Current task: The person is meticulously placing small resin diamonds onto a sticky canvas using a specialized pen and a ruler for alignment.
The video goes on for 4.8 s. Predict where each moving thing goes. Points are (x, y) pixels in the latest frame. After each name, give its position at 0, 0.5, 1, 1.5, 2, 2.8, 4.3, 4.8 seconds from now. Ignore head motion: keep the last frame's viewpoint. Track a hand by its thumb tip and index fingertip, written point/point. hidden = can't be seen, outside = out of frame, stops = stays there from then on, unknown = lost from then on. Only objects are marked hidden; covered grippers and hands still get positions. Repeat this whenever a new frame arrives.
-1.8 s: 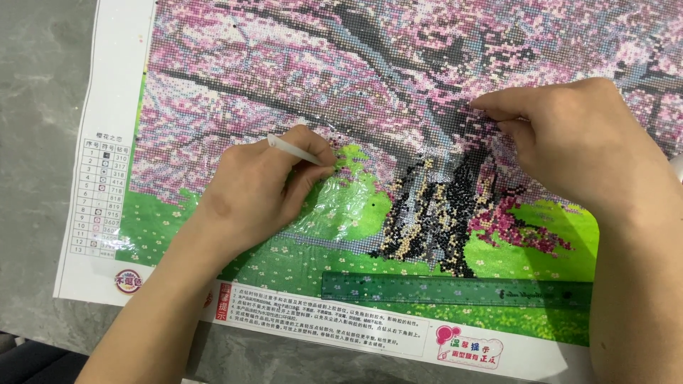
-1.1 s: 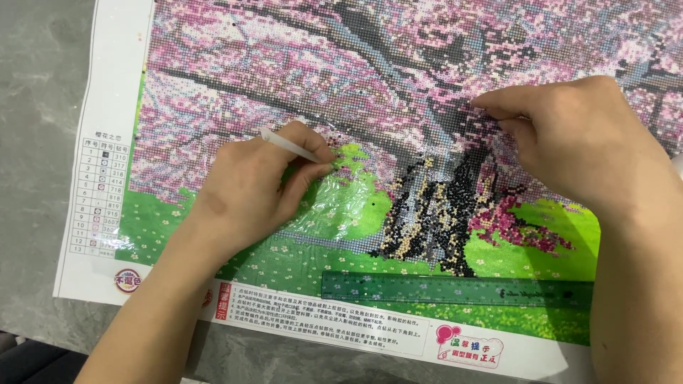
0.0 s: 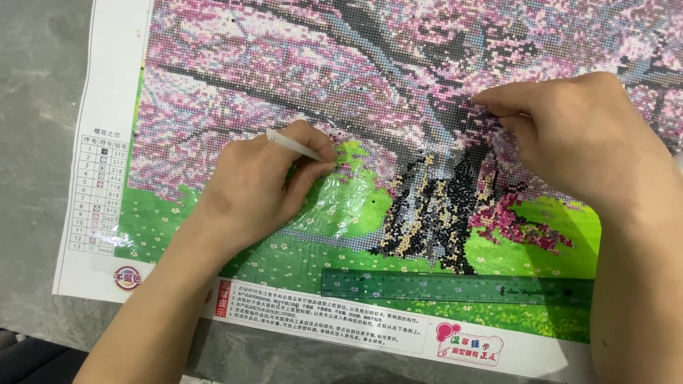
translucent white diamond painting pen: (299, 148) (300, 148) (299, 147) (300, 147) (286, 140) (275, 133) (289, 139) (256, 135)
left hand: (327, 164)/(325, 155) (328, 164)/(325, 154) (327, 163)/(325, 153) (327, 162)/(325, 152) (326, 159)/(322, 150) (314, 156)/(307, 143) (319, 157)/(312, 146) (326, 168)/(318, 159)
right hand: (514, 115)/(481, 96) (516, 116)/(483, 96) (516, 115)/(482, 96) (513, 115)/(482, 96) (516, 114)/(476, 97) (399, 185)/(338, 164) (402, 187)/(339, 162) (406, 197)/(353, 163)

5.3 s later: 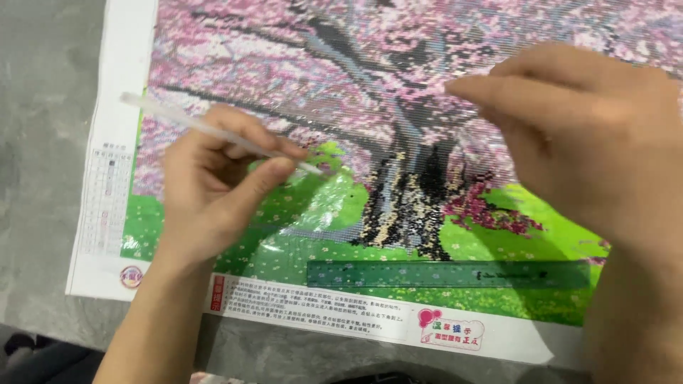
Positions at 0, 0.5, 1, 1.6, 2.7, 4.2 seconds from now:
translucent white diamond painting pen: (222, 134) (376, 161) (526, 182) (517, 202) (537, 201) (520, 203)
left hand: (290, 161)/(278, 150) (441, 196)/(433, 184) (560, 209)/(562, 205) (538, 211)/(546, 209) (554, 213)/(554, 212) (541, 219)/(543, 215)
right hand: (491, 94)/(458, 89) (611, 194)/(576, 187) (611, 208)/(613, 202) (600, 211)/(580, 206) (571, 215)/(553, 217) (582, 216)/(569, 222)

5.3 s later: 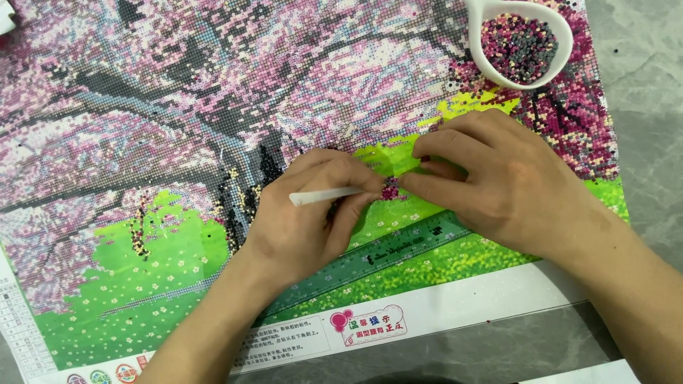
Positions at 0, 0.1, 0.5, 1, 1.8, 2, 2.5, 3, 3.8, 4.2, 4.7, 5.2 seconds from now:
translucent white diamond painting pen: (332, 194) (333, 194) (334, 192) (334, 192) (332, 195) (333, 195) (309, 177) (300, 168) (230, 170) (144, 320) hidden hidden
transparent blue plastic ruler: (361, 262) (361, 262) (361, 262) (361, 262) (361, 262) (361, 262) (361, 262) (361, 262) (361, 262) (361, 262) (333, 263) (339, 256)
left hand: (370, 189)/(373, 186) (371, 189)/(374, 185) (372, 188)/(373, 184) (372, 187)/(373, 181) (368, 187)/(372, 185) (369, 187)/(372, 185) (356, 182)/(357, 173) (354, 176)/(353, 168) (306, 180)/(304, 179) (197, 380)/(199, 369) (325, 348)/(308, 309) (384, 271)/(351, 228)
right hand: (421, 158)/(413, 176) (420, 159)/(411, 176) (419, 161)/(409, 179) (422, 162)/(405, 179) (422, 161)/(409, 181) (422, 160)/(408, 180) (418, 164)/(400, 181) (420, 169)/(384, 182) (404, 186)/(365, 186) (428, 210)/(366, 220) (414, 222)/(373, 226) (481, 198)/(393, 219)

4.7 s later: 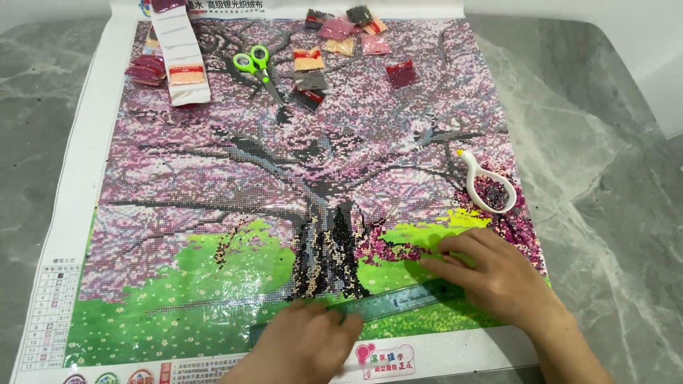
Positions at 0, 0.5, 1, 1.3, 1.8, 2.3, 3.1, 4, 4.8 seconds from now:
transparent blue plastic ruler: (357, 310) (359, 309) (355, 259) (359, 264) (350, 267) (347, 268) (347, 269) (353, 270) (354, 246)
left hand: (355, 369)/(345, 333) (407, 312)/(387, 275) (401, 271)/(379, 254) (398, 272)/(377, 243) (398, 260)/(399, 261) (382, 282)/(374, 287) (401, 265)/(398, 261) (333, 293)/(336, 299) (314, 302)/(313, 282)
right hand: (445, 261)/(423, 258) (483, 251)/(439, 252) (457, 250)/(424, 242) (447, 260)/(411, 241) (440, 244)/(421, 243) (435, 242)/(419, 242) (439, 245)/(419, 244) (455, 259)/(418, 238) (474, 260)/(426, 230)

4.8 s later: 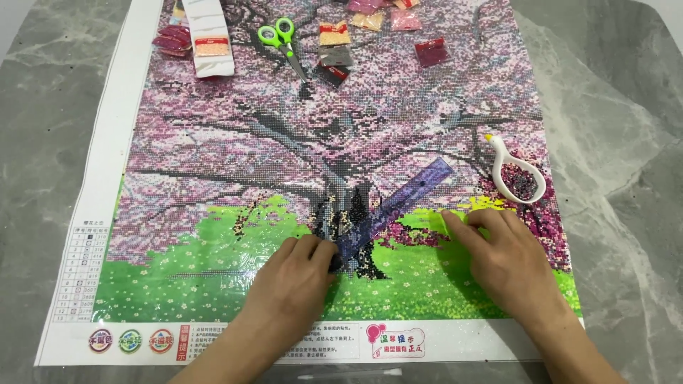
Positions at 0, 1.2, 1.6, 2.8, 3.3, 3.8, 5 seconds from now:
transparent blue plastic ruler: (371, 226) (390, 270) (399, 313) (400, 322) stops
left hand: (329, 278)/(329, 258) (343, 303)/(341, 282) (353, 309)/(343, 305) outside unknown
right hand: (496, 248)/(447, 214) (519, 223)/(491, 203) (489, 212)/(463, 208) (461, 222)/(451, 213) (467, 223)/(455, 214) (467, 224)/(453, 217) (462, 225)/(446, 216)

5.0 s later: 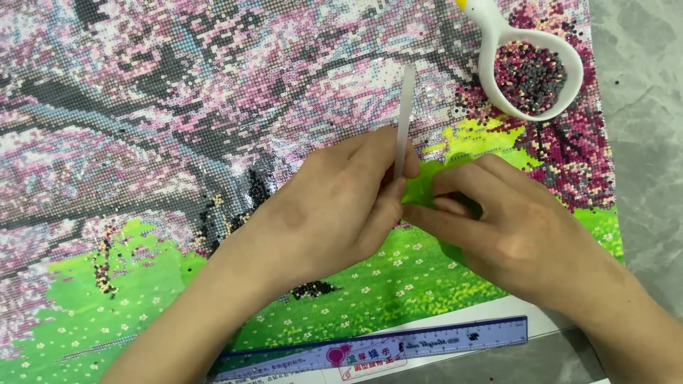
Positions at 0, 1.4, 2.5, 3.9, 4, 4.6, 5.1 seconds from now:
translucent white diamond painting pen: (403, 130) (403, 133) (398, 136) (404, 139) (405, 139) (390, 127) (396, 132)
left hand: (399, 184)/(406, 171) (394, 190)/(403, 181) (394, 192)/(402, 180) (388, 199)/(400, 190) (388, 199)/(400, 190) (394, 185)/(400, 176) (395, 188)/(401, 180)

